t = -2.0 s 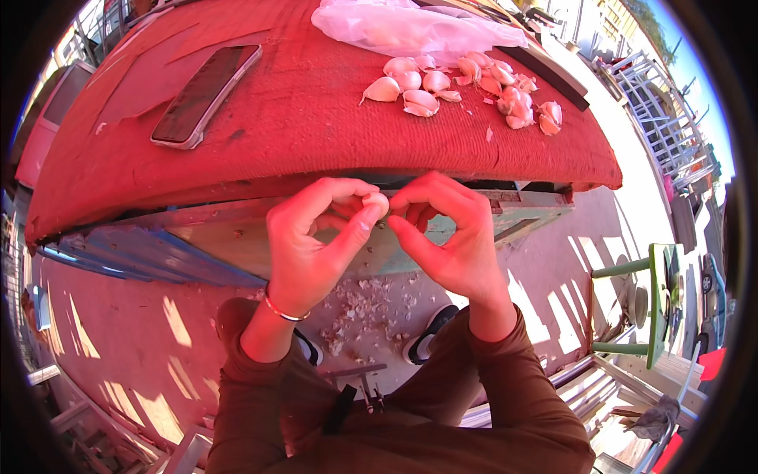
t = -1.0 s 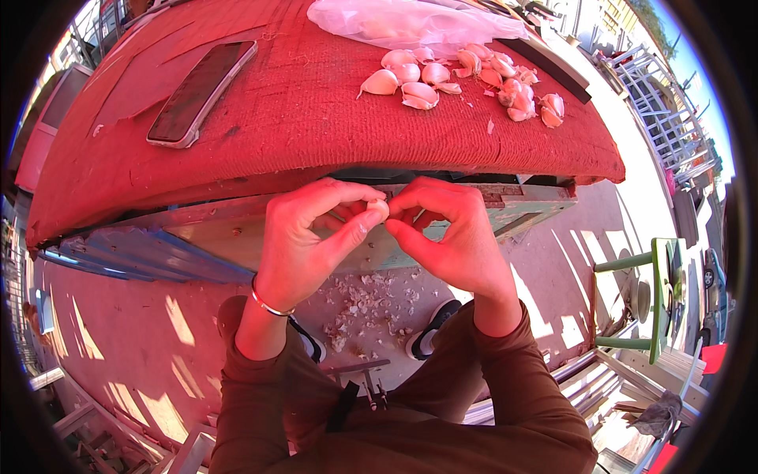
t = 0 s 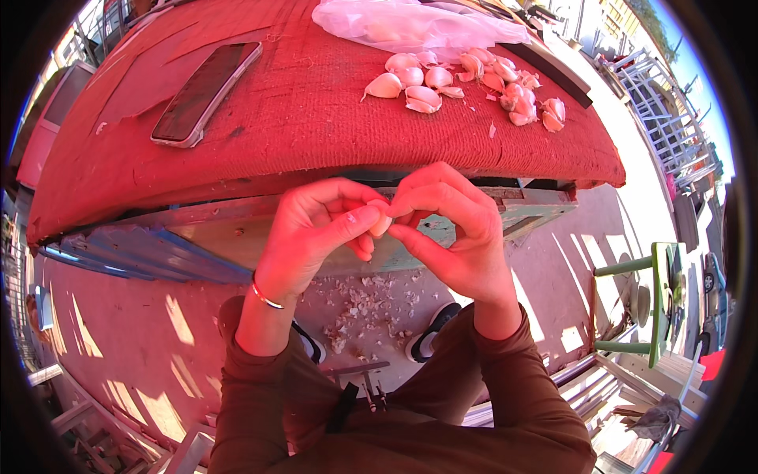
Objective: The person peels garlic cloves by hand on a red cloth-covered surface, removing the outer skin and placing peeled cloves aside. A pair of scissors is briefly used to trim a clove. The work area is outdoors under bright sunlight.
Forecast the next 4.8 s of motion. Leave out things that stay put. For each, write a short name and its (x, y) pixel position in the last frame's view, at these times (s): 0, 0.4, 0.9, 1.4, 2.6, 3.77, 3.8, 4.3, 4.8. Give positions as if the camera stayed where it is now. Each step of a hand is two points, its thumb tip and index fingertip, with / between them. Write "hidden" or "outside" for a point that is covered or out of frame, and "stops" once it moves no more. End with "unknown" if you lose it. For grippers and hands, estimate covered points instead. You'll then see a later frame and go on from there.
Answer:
left hand: (370, 208)/(382, 207) (370, 205)/(382, 206) (368, 204)/(380, 208) (376, 209)/(382, 205) (369, 219)/(371, 195) (362, 211)/(357, 193) (362, 211)/(357, 193) (374, 217)/(365, 193) (381, 227)/(370, 202)
right hand: (397, 233)/(395, 211) (400, 231)/(396, 216) (397, 233)/(399, 218) (404, 221)/(408, 210) (390, 226)/(398, 212) (393, 230)/(395, 216) (393, 230)/(394, 216) (391, 225)/(402, 216) (401, 220)/(411, 216)

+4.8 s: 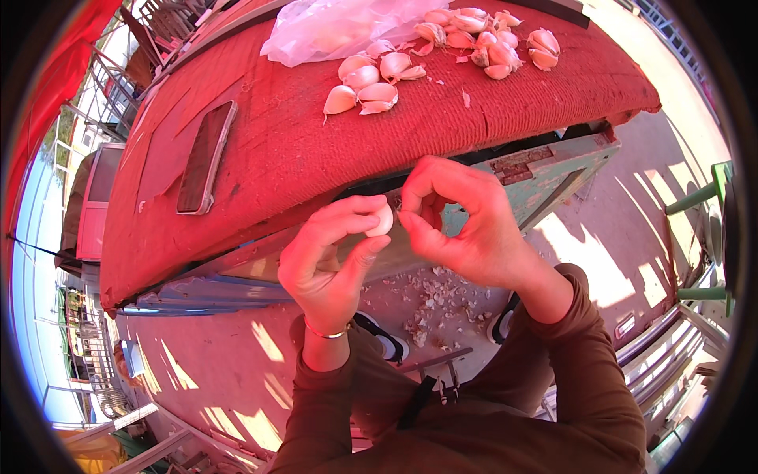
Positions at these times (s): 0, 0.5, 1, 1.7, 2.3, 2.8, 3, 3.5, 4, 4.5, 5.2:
pale garlic clove: (380, 220) (359, 212) (371, 197) (332, 62) hidden hidden hidden hidden hidden hidden hidden
small slender garlic clove: hidden hidden hidden hidden hidden hidden hidden (434, 174) (423, 195) (436, 186) (436, 260)
plump unpeeled garlic clove with a thin tail: hidden hidden hidden hidden hidden (444, 8) (471, 117) (420, 178) (403, 201) (295, 134) (300, 123)
left hand: (390, 234)/(367, 215) (343, 216)/(342, 203) (363, 196)/(349, 171) (335, 57)/(344, 55) (461, 32)/(461, 17) (444, 19)/(440, 0) (454, 131)/(459, 103) (426, 178)/(408, 140) (404, 205)/(389, 182) (295, 126)/(281, 123) (430, 267)/(423, 242)
right hand: (407, 222)/(414, 217) (420, 219)/(420, 215) (424, 213)/(417, 197) (594, 110)/(584, 119) (616, 105)/(617, 85) (563, 107)/(550, 83) (519, 124)/(481, 112) (445, 187)/(434, 153) (432, 201)/(416, 188) (444, 178)/(427, 167) (445, 265)/(437, 254)

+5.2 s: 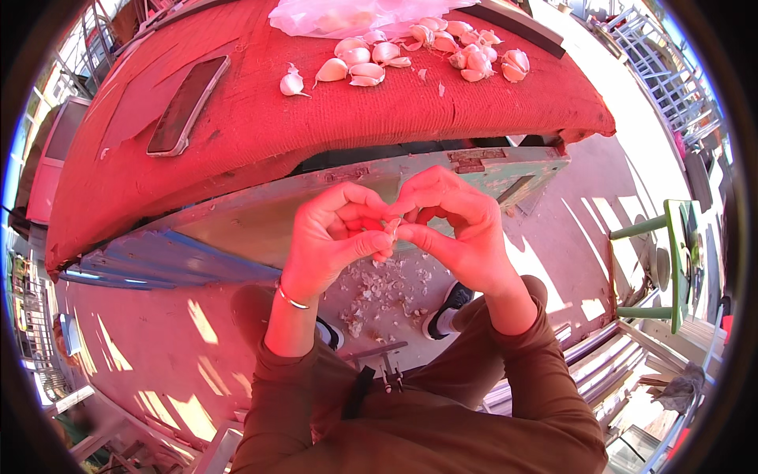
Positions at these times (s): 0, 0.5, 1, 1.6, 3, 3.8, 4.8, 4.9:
small slender garlic clove: (392, 228) (375, 231) (372, 227) (366, 222) (367, 218) (379, 222) (370, 218) (372, 219)
left hand: (386, 234)/(381, 211) (369, 237)/(369, 225) (365, 235)/(368, 225) (355, 223)/(360, 213) (359, 222)/(362, 206) (373, 227)/(376, 212) (357, 218)/(367, 205) (359, 218)/(368, 209)
right hand: (400, 233)/(395, 219) (383, 240)/(382, 224) (376, 235)/(378, 221) (382, 228)/(389, 220) (385, 218)/(381, 204) (386, 216)/(386, 213) (385, 221)/(381, 201) (383, 225)/(374, 200)

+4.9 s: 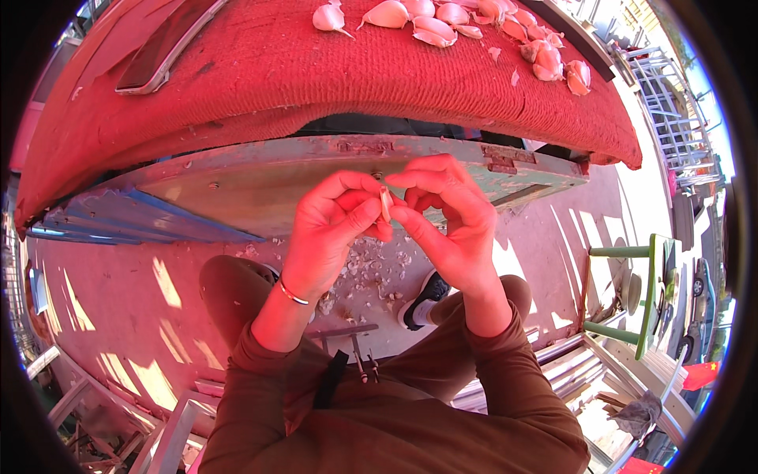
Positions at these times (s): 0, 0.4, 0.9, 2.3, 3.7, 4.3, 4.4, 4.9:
small slender garlic clove: (386, 204) (388, 203) (386, 198) (380, 202) (384, 206) (376, 208) stops
left hand: (370, 201)/(381, 190) (383, 215)/(385, 195) (377, 206)/(383, 188) (369, 195)/(379, 182) (368, 203)/(378, 190) (371, 211)/(373, 194) (358, 208)/(360, 187) (355, 208)/(366, 183)
right hand: (397, 213)/(394, 182) (396, 218)/(396, 196) (406, 208)/(407, 196) (404, 218)/(405, 212) (390, 219)/(405, 211) (394, 227)/(404, 214) (403, 224)/(413, 210) (398, 217)/(396, 207)

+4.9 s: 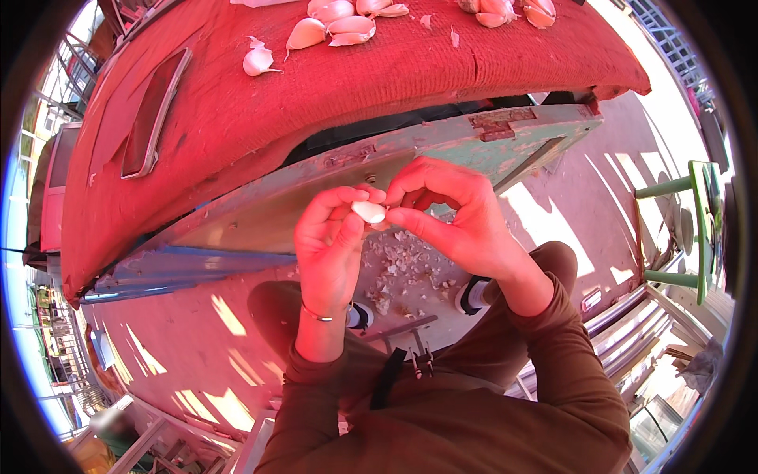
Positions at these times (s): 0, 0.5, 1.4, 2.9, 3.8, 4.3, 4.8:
small slender garlic clove: (368, 212) (372, 220) (358, 220) (386, 210) stops
left hand: (351, 218)/(359, 190) (349, 219)/(360, 204) (340, 226)/(339, 208) (384, 223)/(372, 204) (381, 222)/(369, 201) (381, 218)/(372, 201) (381, 219)/(376, 205)
right hand: (398, 215)/(393, 206) (392, 228)/(394, 219) (410, 235)/(416, 226) (402, 214)/(393, 197) (400, 222)/(394, 206) (402, 223)/(401, 209) (403, 223)/(402, 209)

